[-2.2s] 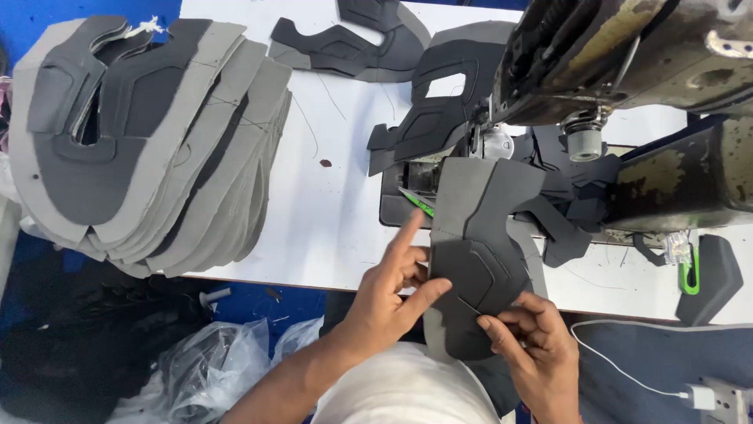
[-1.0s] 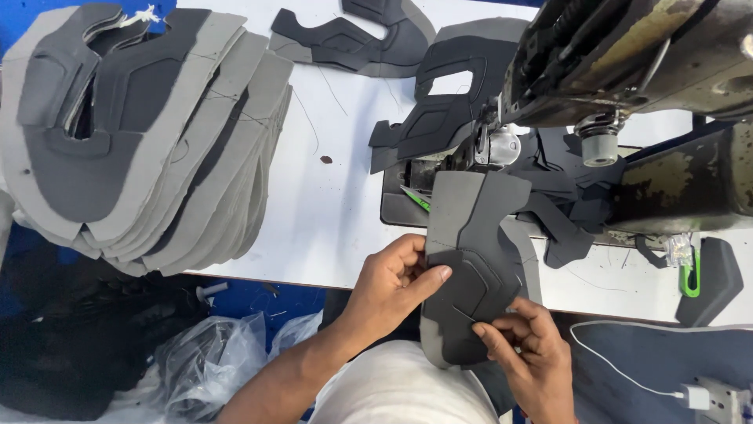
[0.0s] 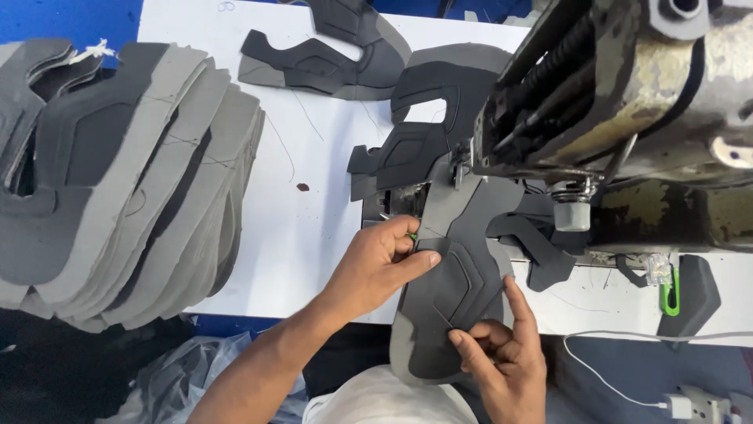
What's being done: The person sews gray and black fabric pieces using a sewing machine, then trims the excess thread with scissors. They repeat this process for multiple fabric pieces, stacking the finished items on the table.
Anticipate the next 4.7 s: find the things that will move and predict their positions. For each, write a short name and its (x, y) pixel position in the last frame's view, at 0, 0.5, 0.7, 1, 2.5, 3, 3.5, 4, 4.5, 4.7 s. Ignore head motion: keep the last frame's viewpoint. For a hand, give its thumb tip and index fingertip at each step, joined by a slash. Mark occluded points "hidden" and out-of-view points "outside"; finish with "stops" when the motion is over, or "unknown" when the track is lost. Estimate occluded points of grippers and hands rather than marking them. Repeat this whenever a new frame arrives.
gray and black shoe upper: (456, 271) (455, 256) (461, 241) (461, 228) (469, 215) (434, 221) (423, 222) (424, 235) stops
left hand: (435, 256)/(419, 254) (440, 239)/(427, 228) (444, 221)/(435, 211) (450, 201)/(435, 185) (442, 207)/(433, 166) (445, 173)/(473, 159) (447, 215)/(436, 177) (445, 225)/(448, 178) (441, 229)/(452, 170) (441, 220)/(451, 173)
right hand: (459, 338)/(511, 283) (463, 317)/(510, 262) (470, 300)/(513, 242) (478, 277)/(519, 218) (486, 224)/(502, 180) (462, 220)/(480, 182) (456, 218)/(479, 180) (458, 220)/(475, 185) (474, 223)/(485, 188) (472, 212)/(485, 180)

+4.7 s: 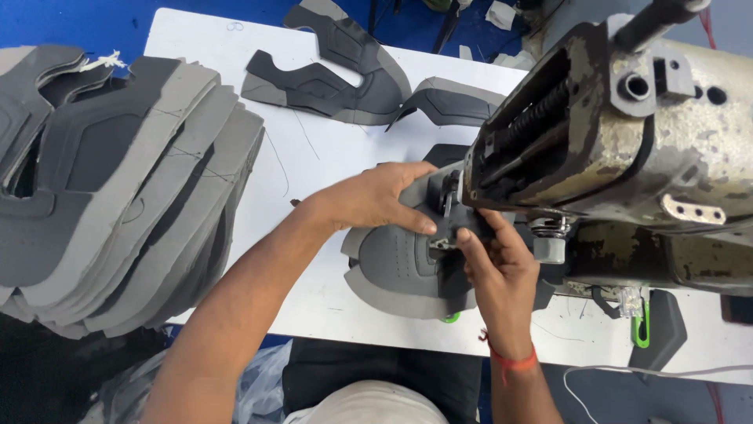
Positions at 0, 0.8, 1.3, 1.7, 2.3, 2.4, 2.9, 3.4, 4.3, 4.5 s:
green-handled scissors: (452, 318) (452, 318) (452, 318) (452, 318) (452, 318) (452, 318) (452, 318) (452, 318) (404, 332) (394, 348)
gray and black shoe upper: (414, 247) (440, 241) (457, 251) (460, 251) (450, 223) (448, 224) (444, 212) (441, 213) (444, 235) (444, 235)
gray and black shoe upper: (445, 108) (445, 108) (445, 108) (445, 108) (445, 108) (445, 108) (445, 108) (445, 108) (368, 32) (323, 101)
left hand: (433, 240)/(444, 196) (433, 220)/(449, 169) (434, 215)/(452, 167) (432, 210)/(459, 170) (438, 221)/(431, 188) (441, 221)/(433, 202) (436, 215)/(427, 197) (434, 213)/(424, 190) (297, 103)/(288, 40) (274, 218)/(252, 157)
right hand: (462, 234)/(476, 205) (487, 276)/(437, 281) (439, 279)/(420, 273) (432, 278)/(413, 272) (515, 246)/(505, 254) (479, 266)/(493, 250) (477, 251)/(479, 240) (477, 249)/(477, 245) (436, 370)/(422, 362) (447, 414)/(390, 401)

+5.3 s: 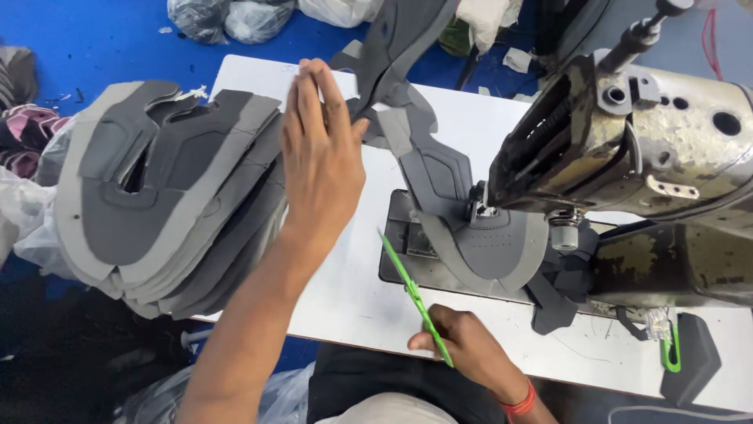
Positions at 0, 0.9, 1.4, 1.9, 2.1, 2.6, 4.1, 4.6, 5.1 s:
green-handled scissors: (414, 293) (437, 283) stops
gray and black shoe upper: (465, 218) (439, 200) (442, 184) (429, 168) (440, 176) (451, 188) stops
gray and black shoe upper: (398, 41) (379, 103) stops
gray and black shoe upper: hidden hidden hidden hidden hidden hidden (469, 322) (494, 326) (488, 323)
black fabric patch: hidden hidden hidden hidden hidden hidden (653, 338) (480, 330) (475, 333)
left hand: (367, 119)/(329, 66) (458, 226)/(456, 236) (459, 205)/(460, 211) (451, 188)/(455, 195) (437, 215)/(437, 252) (124, 113)/(119, 107) (432, 350)/(425, 330) (451, 327)/(457, 335) (464, 366)/(464, 344)
right hand: (410, 342)/(422, 345) (507, 237)/(512, 219) (509, 213)/(513, 201) (556, 204)/(554, 198) (558, 228)/(566, 230) (489, 248)/(512, 248) (619, 371)/(625, 362) (476, 386)/(478, 363) (472, 388)/(472, 362)

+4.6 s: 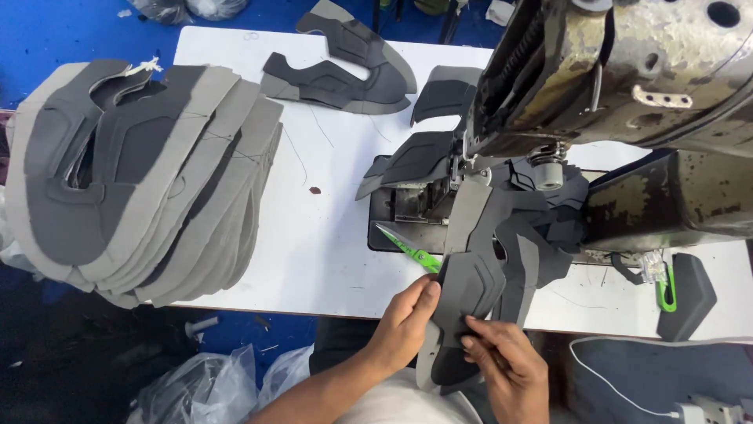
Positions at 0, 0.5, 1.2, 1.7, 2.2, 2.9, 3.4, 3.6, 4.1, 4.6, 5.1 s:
gray and black shoe upper: (482, 283) (476, 281) (457, 273) (454, 265) (452, 263) (482, 265) (477, 263) (455, 265) (447, 276) (464, 282) (469, 273)
black fabric patch: (468, 289) (463, 291) (450, 274) (447, 277) (417, 248) (420, 249) (423, 246) (428, 257) (443, 278) (463, 292) (467, 284)
left hand: (437, 287)/(445, 295) (453, 324)/(452, 303) (440, 304)/(436, 284) (455, 323)/(455, 312) (436, 295)/(435, 287) (440, 289)/(436, 284) (443, 290)/(440, 281) (442, 296)/(442, 289) (445, 322)/(443, 307) (444, 298)/(440, 285) (452, 262)/(436, 271)
right hand: (468, 344)/(469, 321) (464, 346)/(462, 321) (478, 334)/(480, 300) (477, 329)/(485, 297) (496, 315)/(494, 305) (495, 317)/(494, 303) (497, 319)/(496, 305) (524, 300)/(566, 270) (463, 326)/(470, 295) (476, 334)/(485, 313) (476, 330)/(490, 309)

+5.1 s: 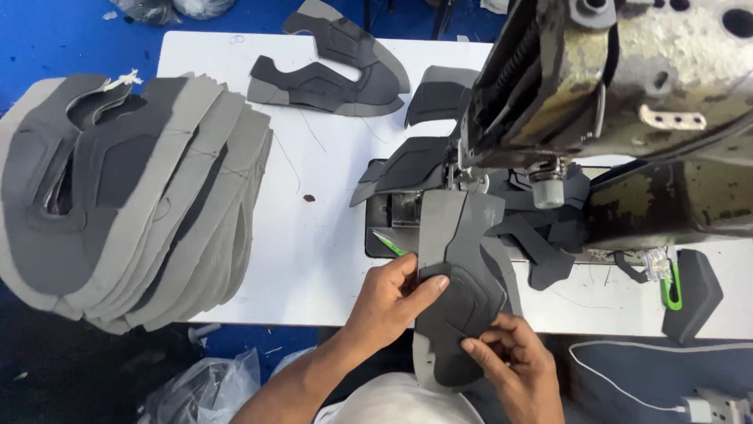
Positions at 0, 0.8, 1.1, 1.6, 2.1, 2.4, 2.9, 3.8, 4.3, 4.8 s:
gray and black shoe upper: (461, 289) (462, 262) (462, 249) (466, 220) (466, 212) (465, 207) (465, 197) (428, 217) (420, 223) (424, 223)
black fabric patch: (460, 300) (462, 274) (463, 251) (467, 215) (465, 204) (465, 198) (464, 184) (460, 192) (454, 188) (453, 182)
left hand: (442, 282)/(427, 291) (443, 248)/(434, 258) (448, 222)/(431, 236) (450, 188)/(431, 195) (441, 236)/(427, 197) (440, 223)/(427, 185) (440, 199)/(427, 159) (437, 168)/(457, 147) (436, 202)/(434, 171) (436, 200)/(437, 168)
right hand: (471, 344)/(485, 321) (472, 323)/(502, 279) (475, 298)/(507, 248) (481, 256)/(511, 206) (480, 243)/(506, 194) (477, 234)/(506, 187) (478, 214)/(492, 219) (451, 206)/(484, 168) (470, 202)/(479, 173) (474, 196)/(481, 175)

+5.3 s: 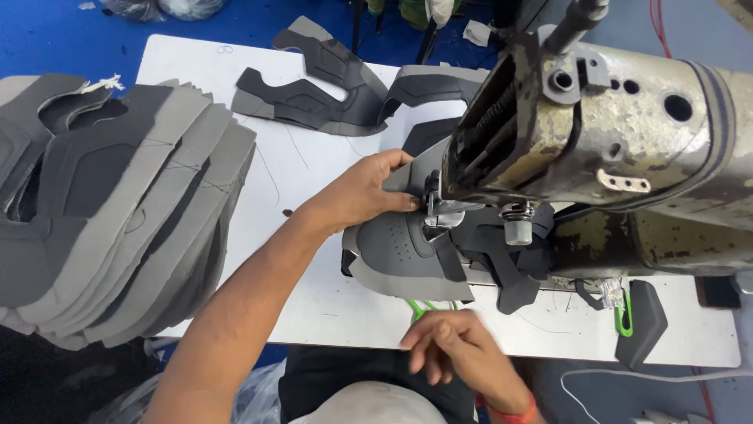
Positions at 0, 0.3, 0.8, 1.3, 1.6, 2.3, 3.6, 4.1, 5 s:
green-handled scissors: (419, 307) (419, 307) (419, 307) (419, 307) (419, 307) (419, 307) (382, 334) (339, 366) (417, 318)
gray and black shoe upper: (429, 100) (429, 100) (429, 100) (429, 100) (429, 100) (429, 100) (320, 60) (256, 177) (363, 65)
gray and black shoe upper: (409, 233) (430, 242) (444, 247) (437, 232) (432, 222) (429, 220) (428, 235) stops
black fabric patch: (426, 179) (432, 186) (433, 185) (425, 170) (409, 171) (399, 177) (395, 206) stops
left hand: (420, 208)/(425, 178) (421, 207)/(424, 178) (421, 205)/(428, 170) (416, 206)/(421, 180) (422, 227)/(416, 191) (424, 220)/(398, 177) (288, 126)/(271, 58) (275, 243)/(234, 187) (334, 120)/(306, 81)
right hand: (444, 313)/(416, 330) (477, 269)/(418, 285) (430, 272)/(411, 283) (478, 268)/(468, 273) (466, 271)/(483, 252) (469, 248)/(480, 244) (414, 366)/(412, 359) (453, 366)/(346, 373) (419, 342)/(444, 330)

